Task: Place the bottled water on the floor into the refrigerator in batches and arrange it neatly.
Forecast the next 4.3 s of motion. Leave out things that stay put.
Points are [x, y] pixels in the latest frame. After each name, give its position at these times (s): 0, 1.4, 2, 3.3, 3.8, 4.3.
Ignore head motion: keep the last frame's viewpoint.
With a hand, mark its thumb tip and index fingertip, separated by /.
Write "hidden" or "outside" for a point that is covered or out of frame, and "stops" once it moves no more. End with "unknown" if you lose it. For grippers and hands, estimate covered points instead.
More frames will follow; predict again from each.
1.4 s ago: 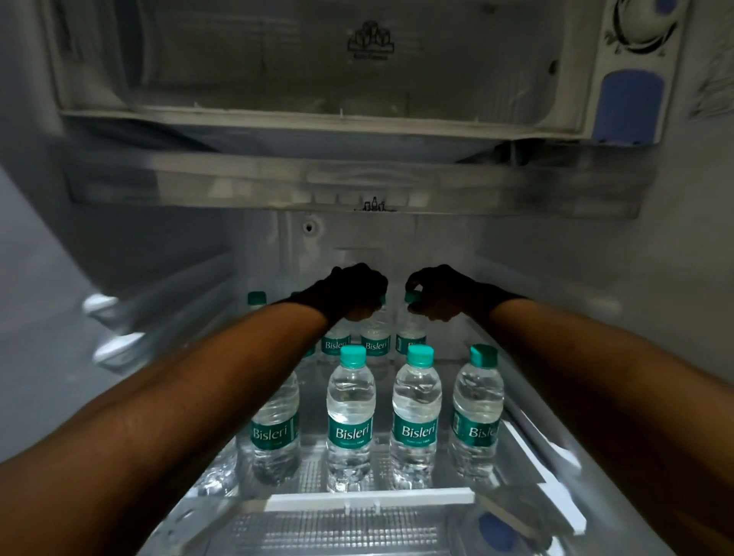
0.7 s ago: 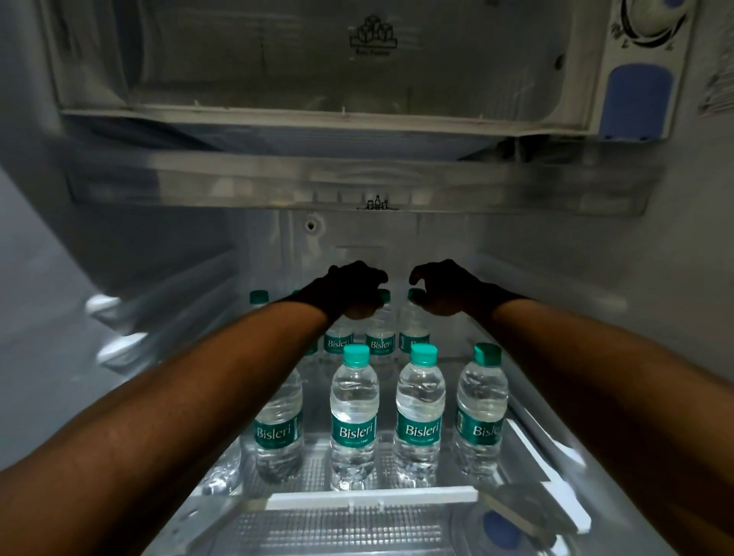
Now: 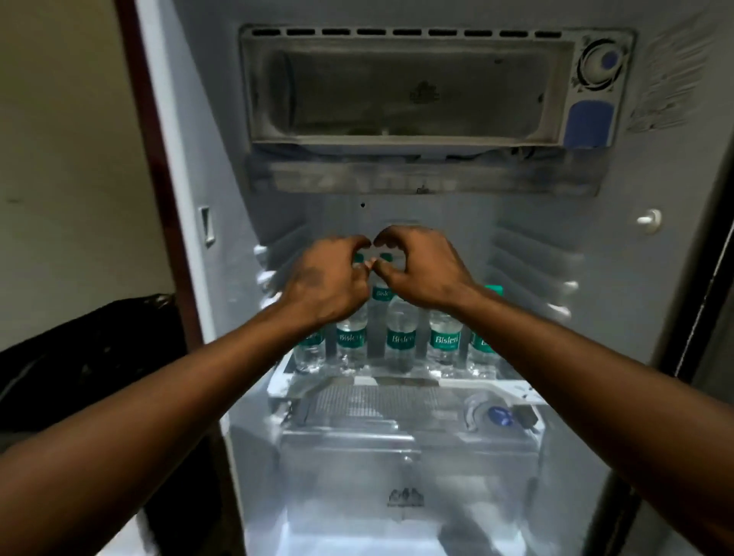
left hand: [372, 261]/[368, 238] outside outside outside outside outside
right hand: [372, 260]/[376, 238] outside outside outside outside outside

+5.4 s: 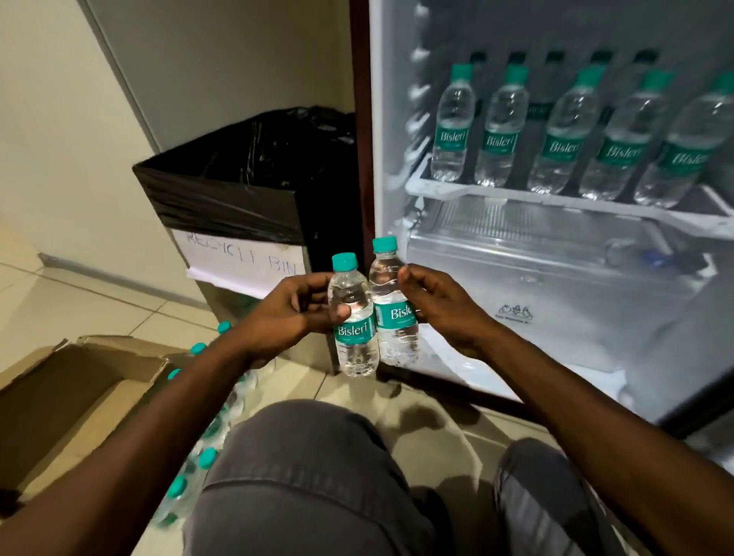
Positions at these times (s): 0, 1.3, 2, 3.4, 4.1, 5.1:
small Bisleri water bottle with teal cap: [353, 318] outside [658, 14] [657, 63] [657, 63] hidden
small Bisleri water bottle with teal cap: [393, 304] outside [712, 10] [701, 77] [701, 77] hidden
left hand: [345, 312]/[355, 286] outside [655, 29]/outside [633, 71]/[656, 23] [521, 67]/[527, 32] [273, 293]/[268, 267]
right hand: [396, 274]/[380, 276] outside [688, 19]/outside [685, 36]/[707, 11] [525, 78]/[526, 38] [269, 303]/[265, 275]

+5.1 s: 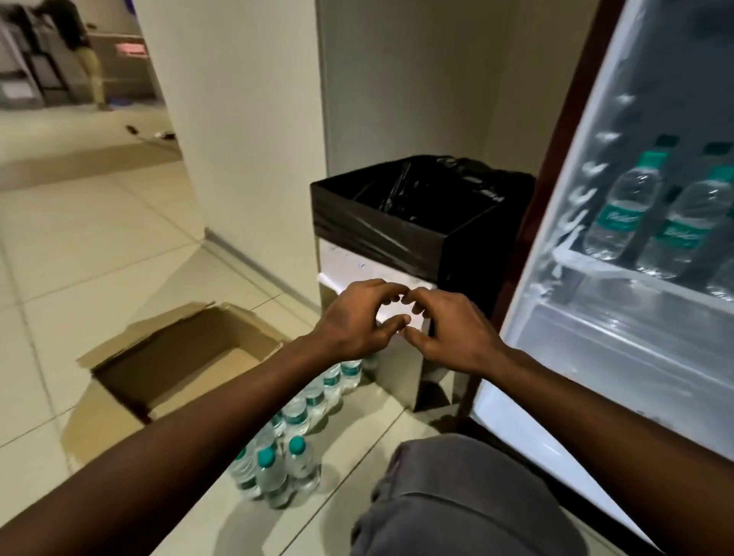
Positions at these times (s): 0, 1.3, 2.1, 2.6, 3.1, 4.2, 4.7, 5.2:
small Bisleri water bottle with teal cap: [273, 477] [273, 479] [318, 466] [321, 472] [341, 471] [354, 477] [360, 476] [391, 417]
small Bisleri water bottle with teal cap: [302, 463] [304, 460] [350, 457] [359, 466] [378, 471] [380, 476] [387, 477] [419, 416]
left hand: [403, 323]/[403, 298] [290, 471]/[293, 435] [335, 476]/[328, 437] [332, 454]/[325, 446] [351, 447]/[346, 447] [361, 464]/[358, 450] [364, 469]/[363, 446] [384, 407]/[392, 378]
right hand: [398, 331]/[399, 304] [309, 478]/[306, 440] [348, 465]/[354, 435] [353, 467]/[360, 443] [368, 450]/[376, 445] [371, 465]/[374, 451] [375, 461]/[380, 448] [406, 399]/[411, 382]

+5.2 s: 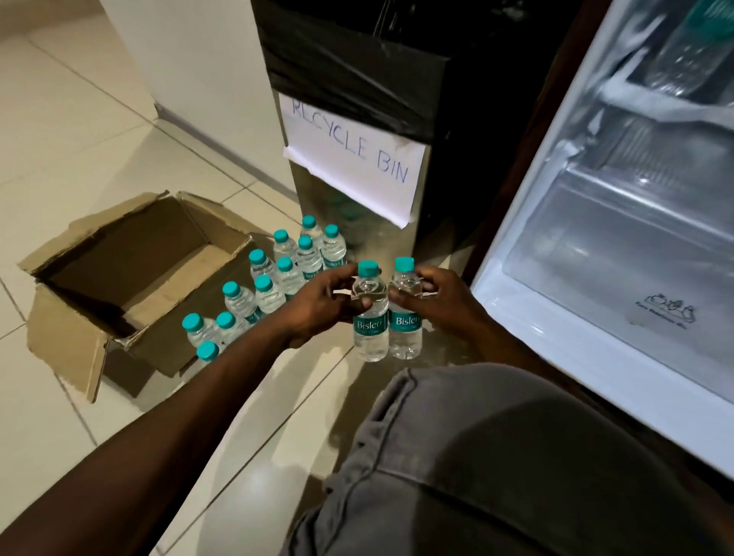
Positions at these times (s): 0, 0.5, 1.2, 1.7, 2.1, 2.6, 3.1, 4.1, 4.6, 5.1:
small Bisleri water bottle with teal cap: [369, 312] [464, 158] hidden hidden outside outside outside hidden hidden hidden
small Bisleri water bottle with teal cap: [405, 310] [535, 161] hidden hidden outside outside outside hidden hidden hidden
left hand: [367, 299]/[378, 267] [469, 131]/[495, 69] unknown
right hand: [393, 290]/[400, 271] [525, 110]/[527, 97] unknown

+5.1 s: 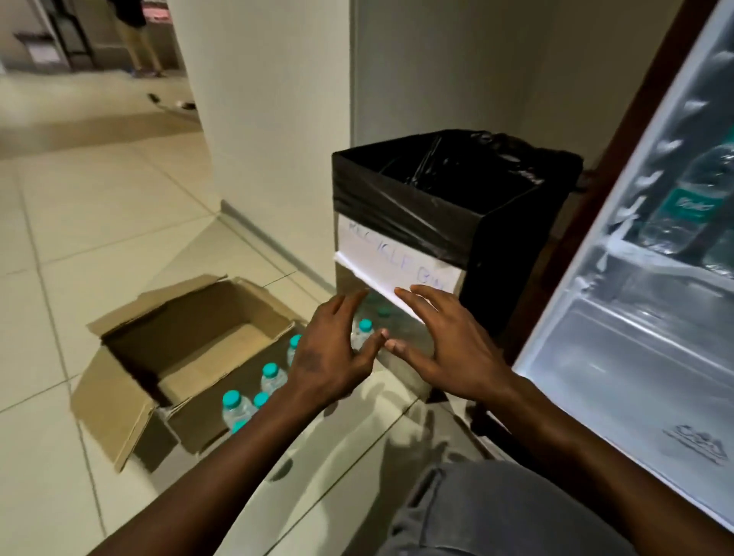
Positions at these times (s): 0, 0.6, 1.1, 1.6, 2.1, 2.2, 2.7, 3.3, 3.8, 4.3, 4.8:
small Bisleri water bottle with teal cap: hidden [276, 427] [254, 450] [251, 452] [296, 452] [300, 451] [302, 452] [313, 456] [322, 458] [327, 456] [377, 409]
small Bisleri water bottle with teal cap: [263, 401] [263, 401] [263, 401] [277, 434] [322, 445] [326, 445] [333, 452] [343, 453] [350, 455] [364, 449] [424, 404]
left hand: [384, 328]/[366, 288] [298, 427]/[287, 404] [251, 449]/[246, 417] [246, 452]/[244, 421] [302, 444]/[289, 424] [305, 444]/[292, 425] [310, 447]/[294, 427] [324, 459]/[307, 432] [327, 474]/[315, 432] [331, 466]/[325, 425] [371, 405]/[373, 376]
right hand: [390, 340]/[399, 285] [317, 419]/[324, 376] [284, 432]/[261, 386] [286, 446]/[272, 418] [317, 427]/[331, 411] [319, 429]/[336, 412] [332, 436]/[335, 415] [344, 451]/[339, 418] [348, 459]/[349, 421] [351, 443]/[353, 417] [404, 381]/[403, 375]

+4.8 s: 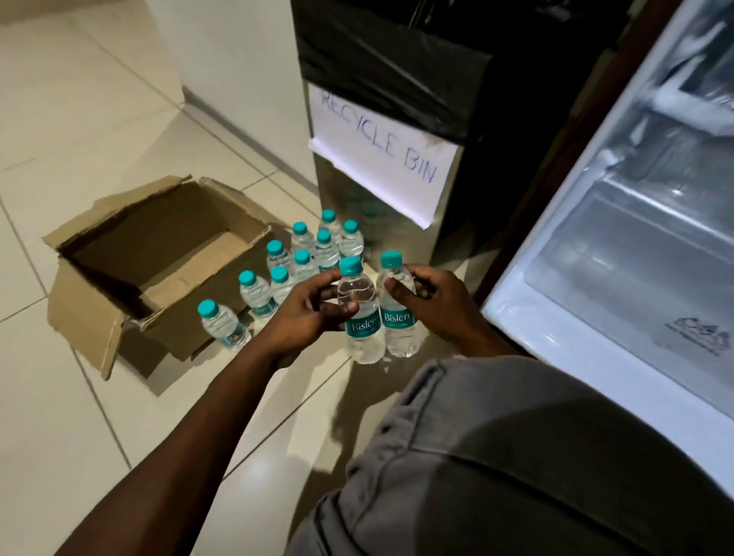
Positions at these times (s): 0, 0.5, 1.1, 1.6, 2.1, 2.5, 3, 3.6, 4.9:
small Bisleri water bottle with teal cap: [360, 311] [474, 211] hidden hidden outside outside outside outside outside
small Bisleri water bottle with teal cap: [398, 305] [543, 209] hidden hidden outside outside outside outside outside
left hand: [352, 307]/[355, 277] [463, 196]/[491, 143] unknown
right hand: [389, 282]/[389, 275] [552, 154]/[534, 153] unknown

